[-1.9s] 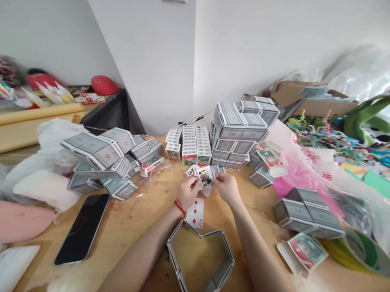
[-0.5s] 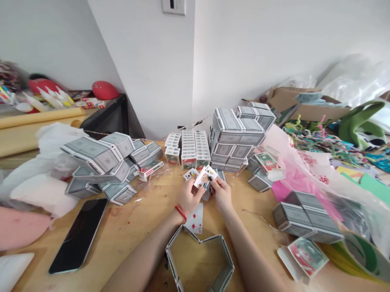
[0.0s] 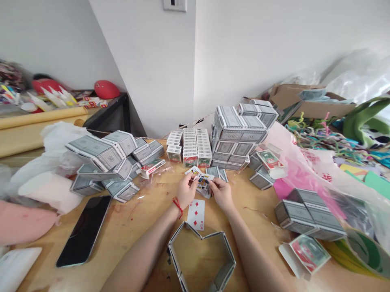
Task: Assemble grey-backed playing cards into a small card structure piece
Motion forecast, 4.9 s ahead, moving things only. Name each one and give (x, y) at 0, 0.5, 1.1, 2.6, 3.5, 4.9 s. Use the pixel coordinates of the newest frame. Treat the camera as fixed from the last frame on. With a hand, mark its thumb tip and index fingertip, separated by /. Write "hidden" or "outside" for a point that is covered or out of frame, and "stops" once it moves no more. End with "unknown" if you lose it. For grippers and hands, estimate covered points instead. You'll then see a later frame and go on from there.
grey-backed spade face card: (204, 178) (205, 180) (202, 178) (203, 179) (205, 184) (201, 187)
left hand: (198, 180)/(199, 180) (199, 181)/(200, 181) (195, 181)/(198, 175) (197, 181)/(199, 177) (201, 181)/(197, 188) (196, 181)/(197, 183)
right hand: (208, 181)/(210, 190) (209, 182)/(209, 189) (208, 187)/(203, 181) (204, 188)/(201, 182) (210, 182)/(208, 189) (205, 185)/(206, 196)

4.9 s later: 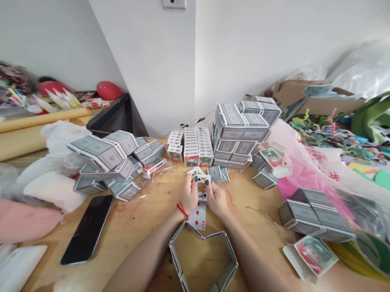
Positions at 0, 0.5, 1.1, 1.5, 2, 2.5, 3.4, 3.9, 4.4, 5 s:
grey-backed spade face card: (202, 187) (203, 189) (205, 189) (204, 190) (204, 190) (204, 191) (207, 194) (208, 195) (208, 195) (210, 179)
left hand: (197, 180)/(198, 182) (197, 179)/(199, 186) (199, 181)/(199, 191) (198, 183)/(198, 195) (197, 184)/(200, 191) (197, 186)/(200, 192) (204, 193)/(205, 194) (207, 198)/(207, 195) (207, 197)/(207, 196) (206, 185)/(206, 185)
right hand: (207, 185)/(208, 195) (208, 185)/(209, 198) (210, 182)/(209, 193) (210, 184)/(211, 199) (209, 187)/(208, 197) (210, 188)/(209, 199) (213, 191)/(210, 199) (214, 192)/(211, 201) (214, 193)/(211, 201) (218, 177)/(218, 180)

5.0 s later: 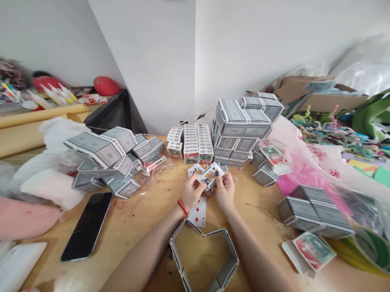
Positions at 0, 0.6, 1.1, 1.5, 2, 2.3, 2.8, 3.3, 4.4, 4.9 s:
grey-backed spade face card: (210, 176) (205, 177) (207, 179) (204, 178) (202, 179) (203, 178) (204, 179) (204, 179) (205, 181) (206, 183)
left hand: (206, 182)/(206, 182) (200, 178)/(201, 180) (202, 178)/(202, 180) (198, 174)/(197, 170) (196, 173)/(194, 169) (197, 175)/(196, 170) (198, 176)/(197, 171) (198, 176)/(196, 172) (200, 177)/(199, 176) (200, 177)/(199, 175)
right hand: (218, 174)/(218, 178) (213, 175)/(211, 176) (216, 174)/(214, 175) (212, 176)/(213, 176) (206, 180)/(208, 172) (207, 179)/(209, 173) (207, 180)/(209, 171) (207, 180)/(210, 172) (209, 177)/(210, 176) (209, 177)/(211, 176)

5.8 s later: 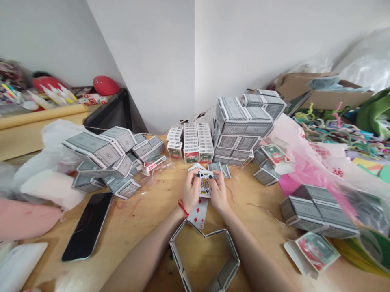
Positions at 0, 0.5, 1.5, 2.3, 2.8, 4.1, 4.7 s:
left hand: (199, 177)/(202, 173) (197, 178)/(199, 175) (199, 179)/(203, 177) (197, 179)/(200, 180) (198, 184)/(202, 184) (199, 178)/(202, 181) (200, 179)/(199, 187)
right hand: (211, 180)/(211, 176) (210, 181)/(210, 177) (211, 181)/(212, 179) (209, 182)/(210, 181) (206, 181)/(207, 184) stops

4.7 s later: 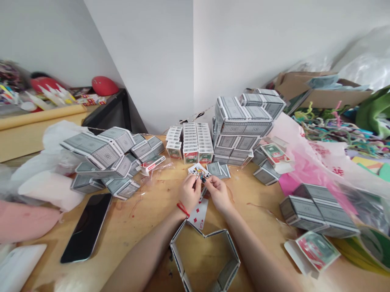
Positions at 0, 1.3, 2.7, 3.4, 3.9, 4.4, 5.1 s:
left hand: (200, 179)/(199, 187) (201, 178)/(201, 187) (205, 181)/(203, 190) (205, 181)/(206, 183) (207, 178)/(204, 184) (206, 178)/(205, 181) (204, 178)/(201, 184)
right hand: (205, 180)/(207, 186) (204, 180)/(204, 186) (211, 176)/(212, 181) (211, 175)/(210, 180) (208, 177)/(208, 182) (208, 176)/(208, 180) (215, 172)/(214, 178)

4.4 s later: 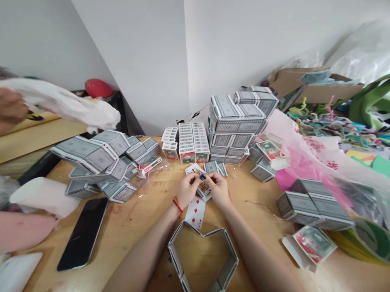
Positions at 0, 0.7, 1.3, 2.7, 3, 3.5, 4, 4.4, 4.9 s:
left hand: (203, 178)/(203, 181) (200, 178)/(199, 184) (197, 176)/(198, 176) (199, 179)/(201, 177) (200, 180)/(202, 179) (200, 179)/(200, 180) (200, 180)/(199, 184) (201, 182)/(200, 188) (202, 182)/(199, 190)
right hand: (205, 176)/(205, 180) (212, 172)/(211, 178) (201, 180)/(203, 182) (208, 175)/(207, 176) stops

